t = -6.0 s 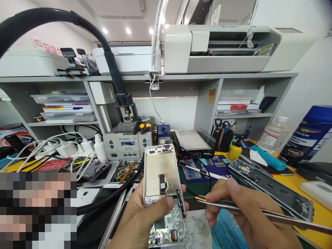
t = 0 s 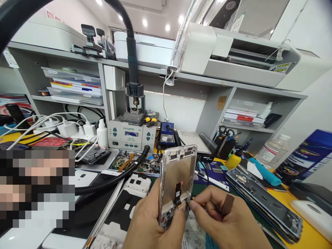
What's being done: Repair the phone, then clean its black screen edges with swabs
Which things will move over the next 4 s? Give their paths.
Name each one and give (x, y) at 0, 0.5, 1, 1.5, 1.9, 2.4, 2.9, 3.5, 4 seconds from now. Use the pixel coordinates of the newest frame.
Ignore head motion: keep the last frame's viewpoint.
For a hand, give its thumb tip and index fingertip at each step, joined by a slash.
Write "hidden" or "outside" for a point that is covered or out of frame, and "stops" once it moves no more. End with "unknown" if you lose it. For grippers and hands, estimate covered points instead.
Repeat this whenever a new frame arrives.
opened silver phone frame: (176, 194) (171, 188) (171, 190) (172, 192) (173, 194) (172, 196) (174, 197) (175, 199) (178, 203)
perforated metal tweezers: (224, 205) (225, 201) (222, 201) (220, 200) (218, 200) (218, 201) (217, 205) (217, 207) (216, 199)
left hand: (182, 201)/(182, 182) (188, 192)/(180, 179) (190, 191)/(180, 180) (189, 198)/(181, 179) (190, 198)/(182, 184) (188, 192)/(181, 184) (191, 203)/(180, 177) (194, 212)/(183, 180) (196, 218)/(188, 185)
right hand: (190, 202)/(195, 213) (189, 196)/(192, 215) (188, 202)/(194, 220) (189, 200)/(198, 223) (190, 200)/(198, 223) (190, 202)/(198, 222) (190, 209)/(194, 221) (191, 214)/(202, 232) (193, 211)/(196, 218)

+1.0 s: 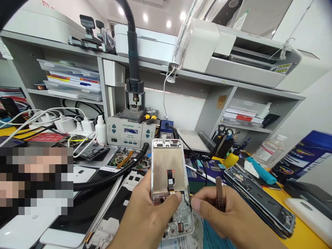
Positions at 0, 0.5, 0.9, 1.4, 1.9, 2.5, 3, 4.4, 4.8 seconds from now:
opened silver phone frame: (171, 187) (172, 189) (172, 190) (171, 192) (174, 194) (174, 195) (177, 199) (175, 198) (173, 196)
perforated metal tweezers: (220, 198) (219, 197) (217, 197) (217, 198) (216, 202) (216, 204) (215, 196) (212, 197) (208, 204)
left hand: (190, 188)/(180, 177) (188, 194)/(180, 176) (190, 195)/(181, 181) (187, 189)/(181, 181) (191, 199)/(180, 174) (193, 209)/(183, 177) (195, 214)/(187, 182) (193, 206)/(186, 181) (188, 196)/(183, 177)
right hand: (187, 198)/(192, 216) (189, 196)/(197, 219) (189, 197)/(196, 219) (190, 199)/(196, 218) (189, 206)/(193, 217) (190, 210)/(200, 228) (192, 208)/(195, 214) (187, 209)/(196, 221) (184, 218)/(196, 226)

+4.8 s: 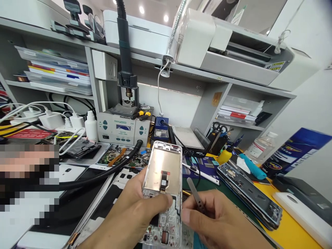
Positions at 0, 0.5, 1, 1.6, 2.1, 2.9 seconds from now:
opened silver phone frame: (163, 194) (163, 194) (161, 194) (165, 197) (165, 196) (168, 200)
perforated metal tweezers: (199, 201) (197, 205) (193, 206) (198, 206) (198, 206) (200, 202)
left hand: (179, 193)/(174, 174) (173, 199)/(174, 173) (173, 202)/(175, 178) (180, 202)/(176, 182) (184, 202)/(172, 169) (186, 210)/(176, 176)
right hand: (174, 216)/(186, 223) (172, 222)/(188, 230) (171, 222)/(189, 232) (177, 217)/(191, 233) (181, 210)/(192, 233) (184, 204)/(200, 230)

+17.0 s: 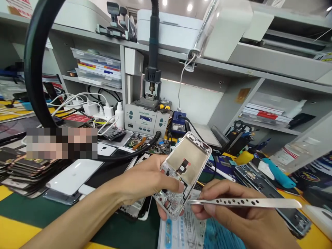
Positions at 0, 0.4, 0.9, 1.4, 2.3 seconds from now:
opened silver phone frame: (181, 176) (184, 179) (184, 181) (185, 182) (189, 183)
perforated metal tweezers: (244, 203) (239, 208) (239, 213) (223, 195) (211, 193)
left hand: (187, 192)/(188, 185) (186, 198)/(193, 191) (184, 199)/(191, 194) (184, 199)/(189, 198) (188, 201)/(206, 198)
right hand: (202, 200)/(205, 201) (195, 204)/(196, 208) (194, 207)/(191, 210) (184, 204)/(194, 214) (186, 206)/(203, 237)

